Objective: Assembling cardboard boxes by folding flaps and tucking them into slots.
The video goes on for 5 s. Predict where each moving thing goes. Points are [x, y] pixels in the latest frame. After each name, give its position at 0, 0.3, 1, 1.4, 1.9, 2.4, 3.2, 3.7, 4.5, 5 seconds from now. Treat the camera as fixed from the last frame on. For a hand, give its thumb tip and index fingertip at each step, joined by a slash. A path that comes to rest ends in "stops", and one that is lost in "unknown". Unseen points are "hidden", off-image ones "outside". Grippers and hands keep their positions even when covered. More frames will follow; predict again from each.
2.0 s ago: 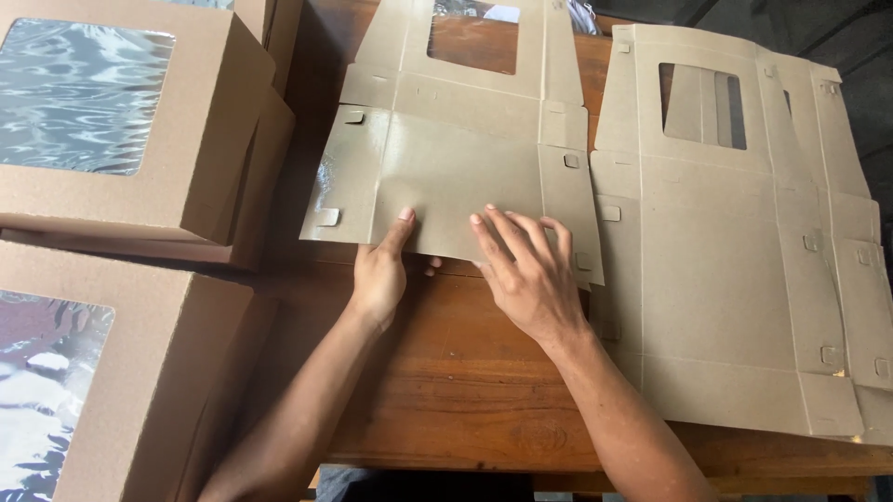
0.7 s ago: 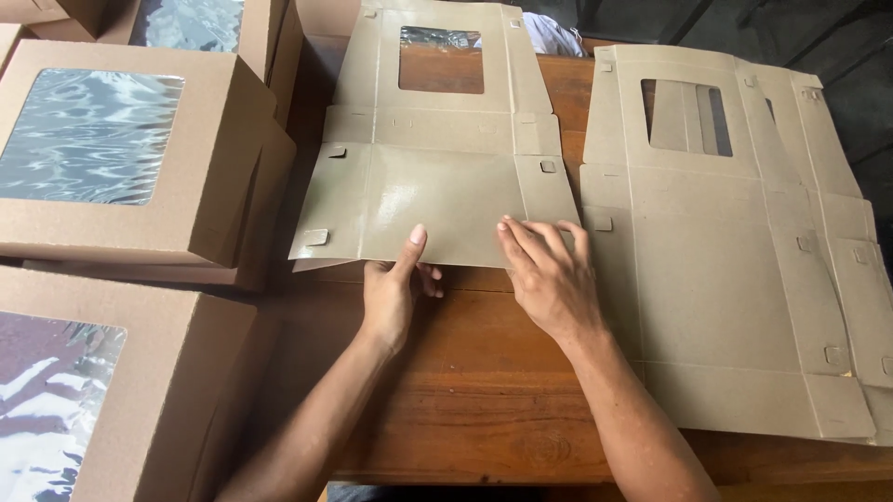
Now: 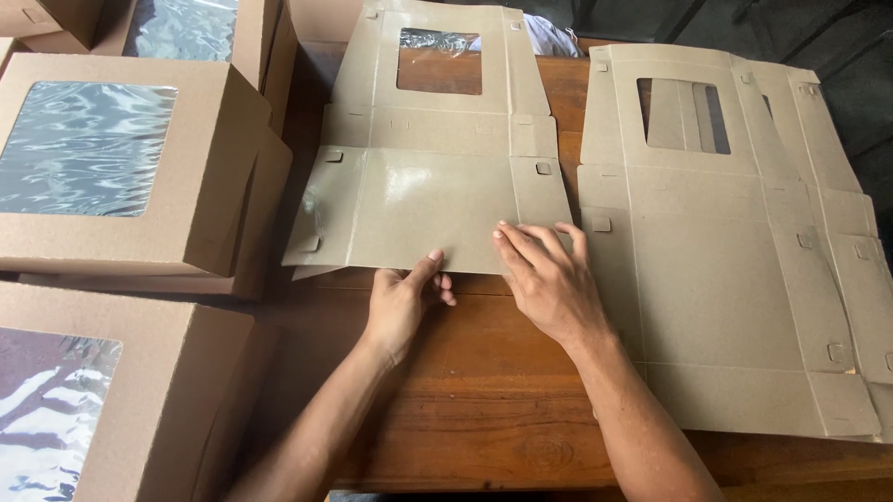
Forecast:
flat cardboard box blank with window: [437, 151] [434, 152] [430, 153] [432, 154] [436, 153] [444, 156] [449, 158] [468, 154] [454, 160] [444, 157]
left hand: [439, 252]/[443, 277] [439, 250]/[444, 277] [414, 240]/[438, 282] [406, 239]/[433, 290] [412, 244]/[425, 278] [393, 239]/[423, 280] [417, 247]/[440, 286] [463, 265]/[467, 295] [444, 257]/[443, 278] [444, 256]/[441, 278]
right hand: [504, 267]/[495, 236] [495, 269]/[486, 241] [494, 265]/[483, 242] [494, 270]/[483, 241] [490, 269]/[481, 234] [479, 268]/[470, 244] [468, 270]/[461, 303] [472, 267]/[458, 297] [487, 258]/[489, 291] [497, 257]/[500, 293]

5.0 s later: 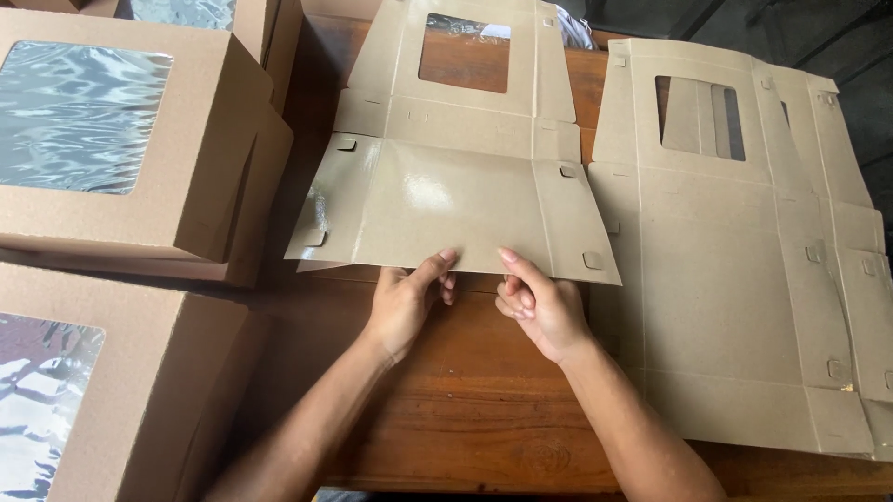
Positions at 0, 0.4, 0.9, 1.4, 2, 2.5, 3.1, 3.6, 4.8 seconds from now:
flat cardboard box blank with window: [455, 148] [449, 145] [438, 140] [438, 142] [450, 149] [463, 153] [471, 149] [477, 142] [482, 140]
left hand: [450, 252]/[445, 275] [445, 250]/[444, 269] [441, 244]/[441, 265] [447, 245]/[445, 270] [458, 255]/[455, 283] [475, 269]/[469, 300] [455, 249]/[449, 290] [440, 239]/[438, 275] [333, 220]/[383, 246]
right hand: [504, 255]/[505, 292] [517, 247]/[523, 286] [531, 239]/[535, 273] [521, 243]/[509, 276] [491, 256]/[481, 297] [482, 260]/[469, 311] [484, 260]/[469, 292] [498, 250]/[481, 272] [502, 250]/[480, 260]

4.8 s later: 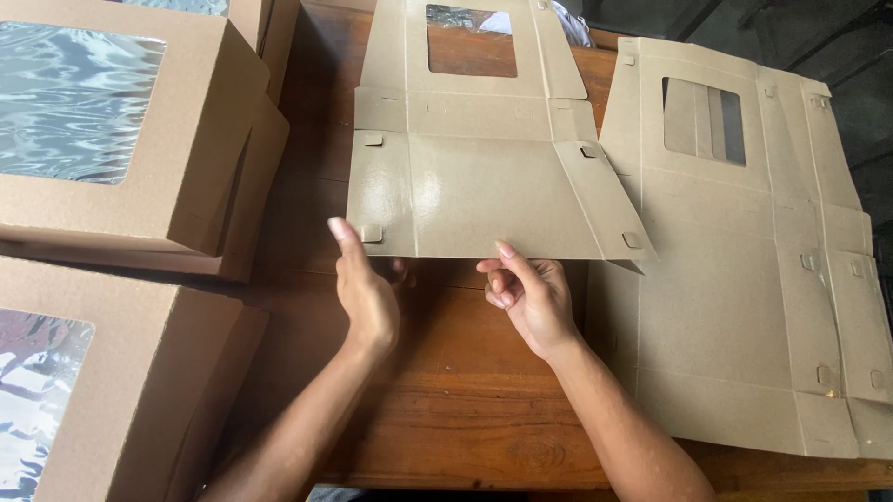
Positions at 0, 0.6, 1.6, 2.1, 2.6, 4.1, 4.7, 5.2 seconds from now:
flat cardboard box blank with window: [481, 137] [481, 141] [469, 146] [465, 147] [445, 136] [421, 135] [424, 129] [433, 118]
left hand: [330, 216]/[380, 242] [424, 237]/[449, 290] [426, 233]/[426, 283] [450, 240]/[450, 295] [430, 228]/[431, 282] [454, 242]/[457, 290] [468, 244]/[478, 290] [513, 246]/[513, 268]
right hand: [500, 248]/[478, 258] [490, 252]/[467, 264] [501, 251]/[486, 275] [488, 259]/[472, 284] [518, 239]/[517, 278] [504, 245]/[505, 277] [503, 245]/[506, 276] [514, 234]/[511, 264]

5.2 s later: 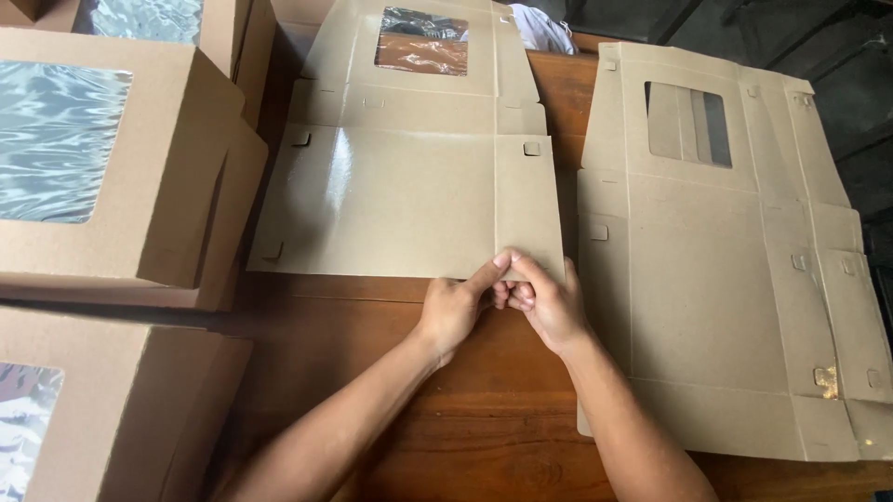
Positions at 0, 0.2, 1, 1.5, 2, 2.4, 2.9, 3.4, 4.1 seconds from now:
flat cardboard box blank with window: [414, 137] [414, 138] [440, 137] [443, 135] [451, 135] [456, 131] [457, 129] [459, 129] [465, 129]
left hand: [501, 262]/[502, 284] [499, 267]/[489, 298] [466, 240]/[466, 294] [459, 240]/[456, 286] [443, 233]/[443, 281] [420, 225]/[423, 270] [406, 223]/[412, 269] [384, 215]/[395, 261] [335, 208]/[337, 260]
right hand: [500, 252]/[499, 282] [505, 255]/[506, 285] [551, 237]/[569, 269] [562, 230]/[579, 260] [569, 225]/[589, 253] [570, 224]/[588, 252] [573, 225]/[588, 249] [572, 226]/[588, 252] [581, 226]/[608, 238]

